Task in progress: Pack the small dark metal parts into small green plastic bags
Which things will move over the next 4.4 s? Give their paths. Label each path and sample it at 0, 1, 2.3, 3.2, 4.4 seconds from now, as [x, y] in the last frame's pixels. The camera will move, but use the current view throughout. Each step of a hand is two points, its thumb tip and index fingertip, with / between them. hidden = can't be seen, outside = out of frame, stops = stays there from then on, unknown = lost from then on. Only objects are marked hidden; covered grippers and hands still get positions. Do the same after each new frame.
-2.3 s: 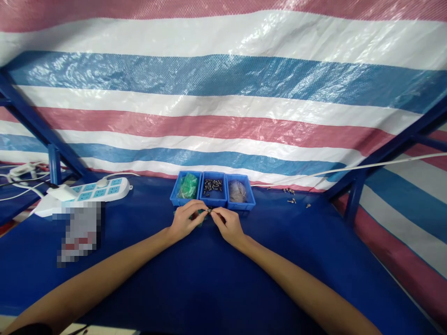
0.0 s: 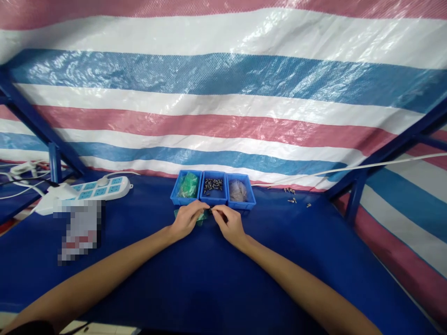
left hand: [202, 208]/[210, 206] [207, 210]/[210, 206] [205, 211]/[207, 206] [209, 215]/[211, 209] [206, 212]/[208, 210]

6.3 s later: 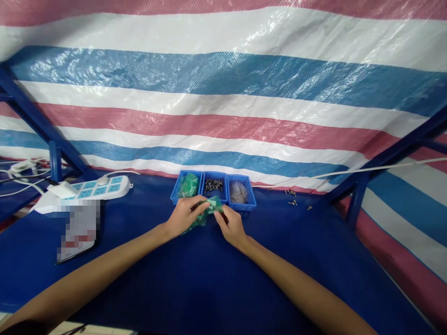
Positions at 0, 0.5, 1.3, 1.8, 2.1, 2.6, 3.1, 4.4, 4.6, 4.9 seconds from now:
small green plastic bag: [210, 206] [210, 208] [211, 206] [212, 206] [210, 208] [209, 208] [208, 213] [209, 210] [207, 197] [189, 184]
left hand: [209, 203]/[209, 206] [209, 210]/[204, 215] [212, 214]/[208, 217] [208, 211]/[205, 222] [209, 211]/[202, 221] [207, 210]/[204, 218] [206, 212]/[201, 221] [208, 210]/[203, 221] [203, 197]/[201, 192] [192, 186]/[191, 180]

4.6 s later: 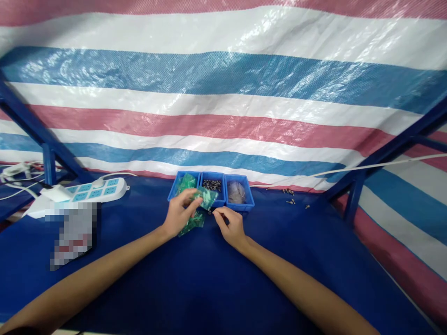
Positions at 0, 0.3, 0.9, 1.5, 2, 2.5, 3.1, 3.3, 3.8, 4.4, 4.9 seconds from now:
small green plastic bag: [205, 198] [187, 184] stops
small dark metal part: hidden [209, 212] [210, 212] [223, 205] [212, 209] stops
left hand: [201, 198]/[199, 193] [190, 187]/[189, 181] [191, 188]/[193, 186] [206, 213]/[206, 217] [204, 210]/[206, 207] [209, 217]/[210, 211] [208, 216]/[208, 212] [206, 215]/[207, 211] [205, 212]/[208, 206] [205, 212]/[207, 206] [205, 213]/[205, 211]
right hand: [216, 213]/[213, 216] [215, 214]/[212, 217] [212, 215]/[208, 211] [225, 207]/[225, 206] [218, 209]/[214, 208] [215, 212]/[212, 216] [214, 213]/[212, 216] [213, 214]/[211, 216] [218, 214]/[212, 209] stops

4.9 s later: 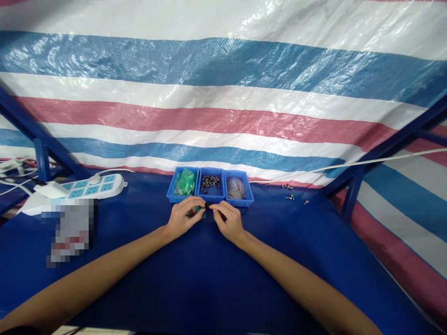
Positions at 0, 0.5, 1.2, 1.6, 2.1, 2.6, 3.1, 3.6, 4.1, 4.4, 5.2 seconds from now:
small dark metal part: [207, 207] [206, 206] [208, 207] [206, 212] [207, 207] [208, 208] [209, 205] [207, 210] [218, 206] hidden hidden
right hand: [216, 209]/[209, 208] [215, 209]/[208, 208] [215, 209]/[208, 208] [209, 215]/[207, 208] [212, 211]/[208, 206] [212, 210]/[207, 209] [213, 210]/[208, 206] [211, 213]/[206, 208] [223, 208]/[217, 209] [224, 192]/[221, 190] [217, 208]/[216, 210]

